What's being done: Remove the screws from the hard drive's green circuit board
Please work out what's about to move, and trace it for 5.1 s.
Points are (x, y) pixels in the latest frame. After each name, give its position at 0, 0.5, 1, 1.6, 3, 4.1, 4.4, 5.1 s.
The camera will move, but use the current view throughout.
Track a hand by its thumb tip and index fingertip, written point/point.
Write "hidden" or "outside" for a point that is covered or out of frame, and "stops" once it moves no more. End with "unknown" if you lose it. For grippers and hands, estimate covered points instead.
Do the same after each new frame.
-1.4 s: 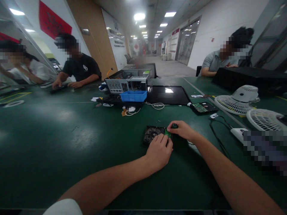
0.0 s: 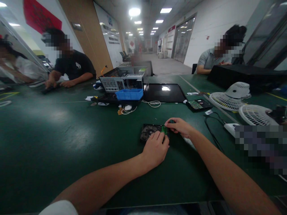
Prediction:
screwdriver with dark green handle: (172, 122) (179, 116) (178, 117) (176, 120) (175, 118) (175, 118) (172, 120) (172, 121)
right hand: (165, 124)/(167, 124) (183, 105)/(181, 109) (181, 109)/(180, 114) (177, 111)/(177, 116) (177, 110)/(174, 115) (179, 107)/(173, 113) (174, 110)/(172, 113) (172, 111)/(172, 115)

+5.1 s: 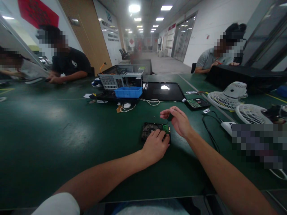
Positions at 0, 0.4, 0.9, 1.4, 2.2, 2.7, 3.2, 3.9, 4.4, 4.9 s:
right hand: (170, 109)/(170, 113) (178, 104)/(167, 112) (173, 107)/(169, 111) (172, 108)/(168, 112) (174, 108)/(170, 112) (170, 109)/(167, 114) (173, 109)/(169, 112) (175, 108)/(173, 115) (175, 108)/(171, 112) (174, 107)/(171, 107)

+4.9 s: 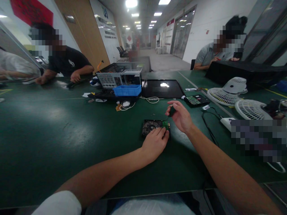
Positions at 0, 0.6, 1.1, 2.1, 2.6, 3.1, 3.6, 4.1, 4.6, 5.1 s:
left hand: (165, 136)/(168, 131) (169, 143)/(170, 134) (165, 146)/(165, 134) (165, 144)/(165, 132) stops
right hand: (174, 104)/(170, 104) (177, 102)/(173, 108) (177, 104)/(172, 107) (177, 102)/(170, 105) (174, 104)/(171, 103) (178, 102)/(171, 103) (176, 103)/(174, 105) (176, 104)/(172, 104) (177, 103)/(172, 102) (180, 101)/(172, 104)

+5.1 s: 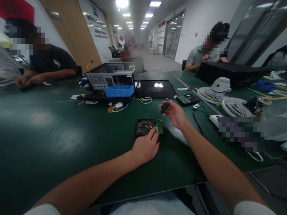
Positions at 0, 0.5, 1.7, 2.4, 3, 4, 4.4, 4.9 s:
right hand: (171, 100)/(164, 103) (165, 104)/(163, 105) (167, 103)/(164, 104) stops

